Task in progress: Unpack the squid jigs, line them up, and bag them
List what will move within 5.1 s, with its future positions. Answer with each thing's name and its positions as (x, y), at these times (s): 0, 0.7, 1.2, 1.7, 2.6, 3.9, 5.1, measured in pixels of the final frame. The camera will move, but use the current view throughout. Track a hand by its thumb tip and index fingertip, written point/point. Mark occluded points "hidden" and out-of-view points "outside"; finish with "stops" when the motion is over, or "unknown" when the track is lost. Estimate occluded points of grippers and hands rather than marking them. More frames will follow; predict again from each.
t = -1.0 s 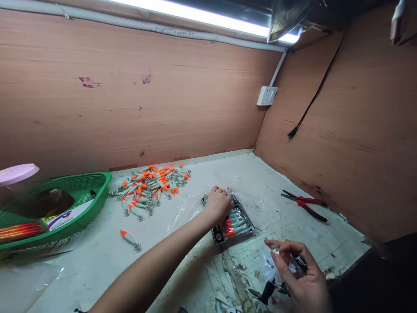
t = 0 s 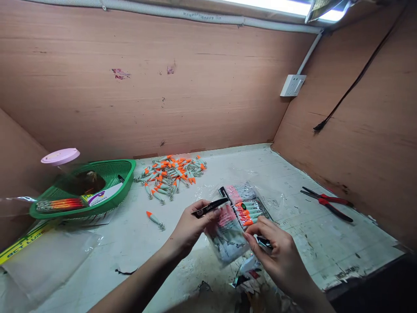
squid jig packet: (225, 231) (206, 209) (159, 157) hidden hidden hidden hidden
squid jig packet: (251, 215) (251, 215) (251, 215) (251, 215) (242, 212) (219, 214) hidden
bunch of empty wrappers with black headers: (251, 263) (230, 233) (231, 204) (271, 236) (275, 246) (243, 238) (235, 189)
bunch of empty clear wrappers: hidden hidden hidden (206, 220) (220, 231) (191, 237) hidden
left hand: (222, 212)/(215, 213) (201, 219)/(200, 222) (160, 158)/(154, 157) (200, 206)/(209, 198) (233, 207)/(223, 205) (214, 205)/(211, 206) unknown
right hand: (249, 234)/(247, 242) (242, 201)/(243, 210) (231, 178)/(231, 177) (267, 211)/(268, 216) (271, 218)/(270, 211) (245, 213)/(237, 217) (231, 163)/(235, 161)

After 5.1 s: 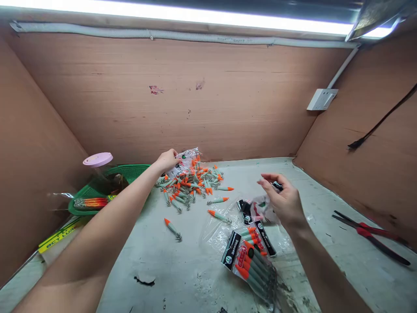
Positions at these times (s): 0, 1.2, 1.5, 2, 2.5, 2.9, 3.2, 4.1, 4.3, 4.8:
squid jig packet: (251, 268) (265, 269) (259, 270) (245, 287) (246, 299) (248, 303) (247, 305) (235, 288) (235, 288) (175, 183)
bunch of empty wrappers with black headers: (262, 209) outside outside outside outside outside outside outside outside (253, 206)
bunch of empty clear wrappers: hidden (223, 299) (219, 307) outside outside outside outside outside outside hidden
right hand: (259, 180)/(260, 178) (307, 274)/(293, 258) (282, 269)/(279, 275) (291, 287)/(287, 289) (265, 289)/(270, 299) (264, 288)/(270, 293) (266, 294)/(267, 293) (289, 296)/(291, 308) (285, 295)/(291, 309) (250, 175)/(254, 177)

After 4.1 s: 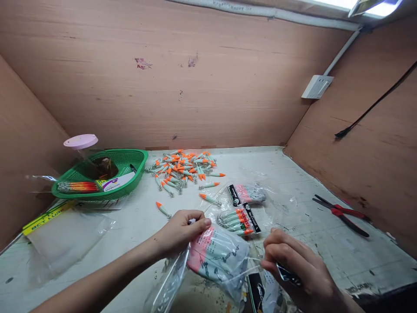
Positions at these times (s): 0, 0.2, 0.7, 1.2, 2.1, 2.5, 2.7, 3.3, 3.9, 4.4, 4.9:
squid jig packet: (218, 255) (218, 255) (165, 166) (159, 146) hidden hidden hidden hidden hidden hidden hidden
squid jig packet: (238, 221) (238, 221) (238, 221) (238, 221) (238, 221) (236, 223) (242, 226) (247, 265) (256, 264) (258, 261) (227, 210)
bunch of empty wrappers with black headers: (266, 290) (268, 285) (241, 187) (293, 229) (294, 257) (254, 239) (261, 268) outside (282, 312) (287, 307) (250, 230)
bunch of empty clear wrappers: (169, 280) (170, 279) hidden hidden (192, 192) (205, 230) (194, 225) hidden hidden (205, 277) (189, 244)
left hand: (215, 221)/(198, 233) (214, 219)/(197, 231) (169, 147)/(164, 156) (158, 131)/(152, 132) (194, 177)/(204, 169) (231, 215)/(228, 207) (212, 212)/(212, 207) (223, 247)/(217, 251) (223, 258)/(221, 257) (218, 236)/(224, 234) (206, 215)/(199, 220)
right hand: (266, 259)/(266, 268) (262, 259)/(266, 269) (240, 158)/(244, 161) (297, 197)/(297, 199) (297, 227)/(297, 231) (248, 211)/(249, 212) (257, 229)/(251, 232) (271, 292)/(258, 291) (284, 288)/(272, 284) (290, 280)/(281, 275) (249, 196)/(246, 199)

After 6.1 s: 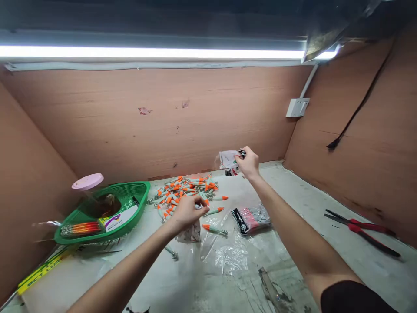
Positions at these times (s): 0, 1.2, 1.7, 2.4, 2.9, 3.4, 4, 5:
squid jig packet: (251, 218) (248, 247) (233, 261) (240, 297) (196, 227) (162, 182) hidden hidden
squid jig packet: hidden (256, 219) (256, 219) (256, 219) (256, 219) (256, 219) (250, 212) (248, 207)
bunch of empty wrappers with black headers: (233, 169) outside outside outside (253, 255) (294, 239) (279, 241) (295, 213)
bunch of empty clear wrappers: (189, 232) (230, 248) (200, 254) (191, 273) (181, 242) (189, 243) (199, 243) (207, 235)
left hand: (208, 208)/(207, 210) (227, 227)/(228, 231) (231, 287)/(235, 298) outside (188, 205)/(183, 209) (167, 170)/(162, 173) (220, 223)/(220, 215) (232, 209)/(235, 181)
right hand: (236, 156)/(239, 156) (277, 260)/(268, 255) (270, 268)/(268, 275) (250, 263)/(253, 273) (235, 207)/(232, 210) (278, 207)/(275, 207) (255, 217)/(254, 218) (256, 188)/(257, 192)

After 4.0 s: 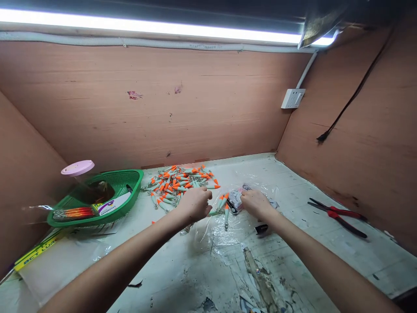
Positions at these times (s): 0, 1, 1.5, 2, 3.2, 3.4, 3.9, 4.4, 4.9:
squid jig packet: (238, 199) (234, 192) (224, 213) (215, 242) (156, 145) (178, 165) hidden hidden hidden
squid jig packet: hidden hidden (235, 190) (235, 190) (235, 190) (235, 190) (238, 190) (238, 190) (235, 172)
bunch of empty wrappers with black headers: (263, 224) (277, 198) (284, 255) (269, 285) (281, 246) (294, 241) (299, 262) (287, 260) (308, 279)
bunch of empty clear wrappers: (189, 226) (195, 217) hidden hidden hidden hidden hidden hidden hidden
left hand: (209, 208)/(210, 201) (219, 194)/(224, 168) (206, 218)/(211, 221) (204, 266)/(212, 267) (152, 132)/(148, 136) (186, 154)/(178, 157) (229, 196)/(231, 197) (237, 197)/(235, 196) (229, 170)/(228, 169)
right hand: (243, 203)/(242, 205) (244, 175)/(245, 179) (245, 223)/(241, 211) (245, 236)/(243, 243) (276, 205)/(275, 210) (293, 207)/(294, 213) (294, 226)/(294, 231) (283, 220)/(284, 231) (298, 232)/(297, 242)

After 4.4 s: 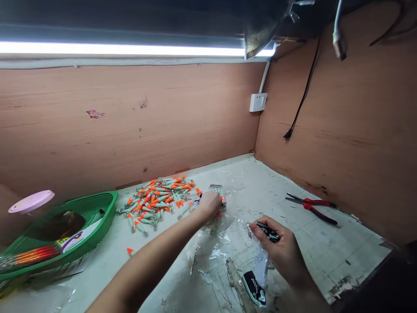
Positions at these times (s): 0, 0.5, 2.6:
squid jig packet: (217, 197) (210, 181) (172, 240)
bunch of empty wrappers with black headers: (258, 268) (277, 285) (207, 300)
left hand: (217, 205)/(215, 204) (204, 178)/(204, 178) (166, 238)/(160, 242)
right hand: (252, 225)/(256, 236) (265, 235)/(268, 245) (192, 261)/(188, 259)

